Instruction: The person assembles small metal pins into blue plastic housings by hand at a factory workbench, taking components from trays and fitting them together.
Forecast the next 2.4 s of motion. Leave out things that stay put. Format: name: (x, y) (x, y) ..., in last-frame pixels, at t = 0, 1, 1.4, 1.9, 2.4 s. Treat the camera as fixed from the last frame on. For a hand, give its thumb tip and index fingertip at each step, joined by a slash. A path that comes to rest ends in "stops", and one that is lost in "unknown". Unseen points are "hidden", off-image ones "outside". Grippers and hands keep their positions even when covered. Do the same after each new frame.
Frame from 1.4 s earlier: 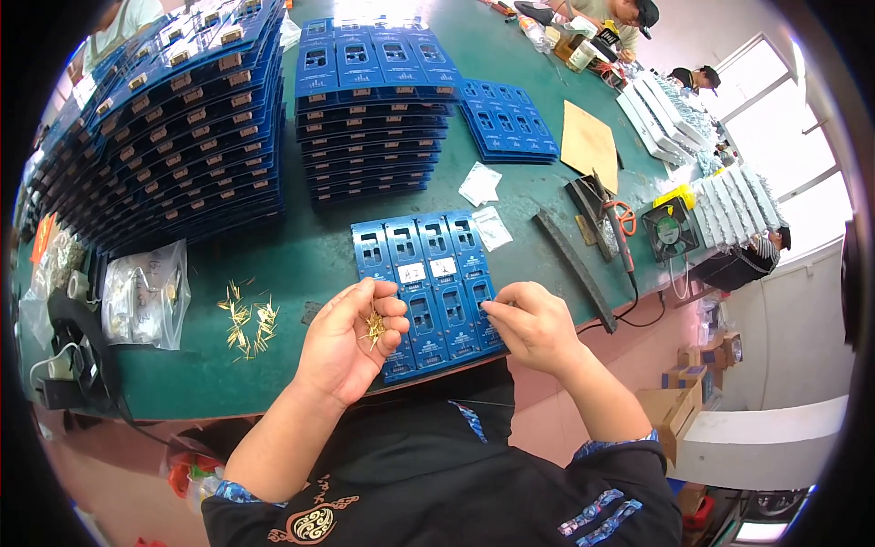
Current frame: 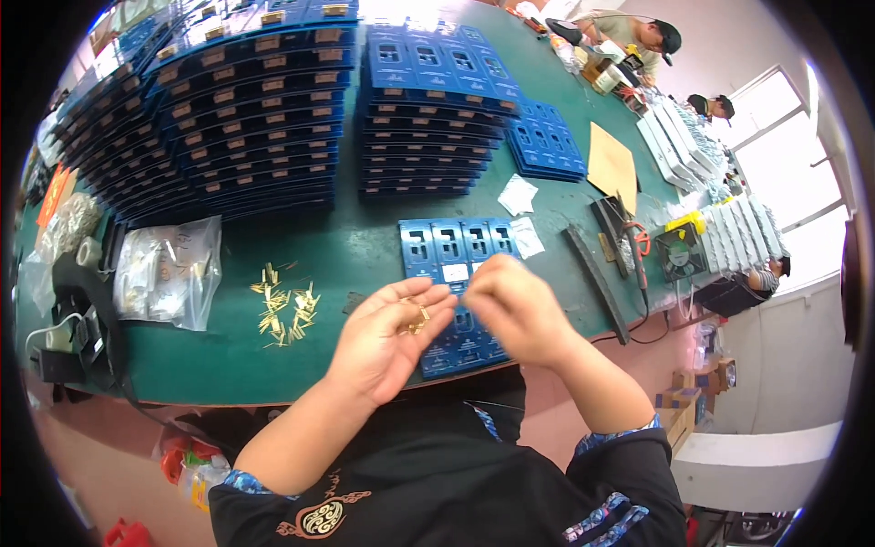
handful of small gold metal pins: (416, 321) (399, 335) (400, 342) (395, 338) (402, 333)
left hand: (411, 293)/(428, 284) (407, 309)/(424, 302) stops
right hand: (476, 306)/(474, 300) (508, 307)/(512, 305) (504, 310)/(508, 308) (511, 310)/(511, 300) (502, 315)/(500, 304)

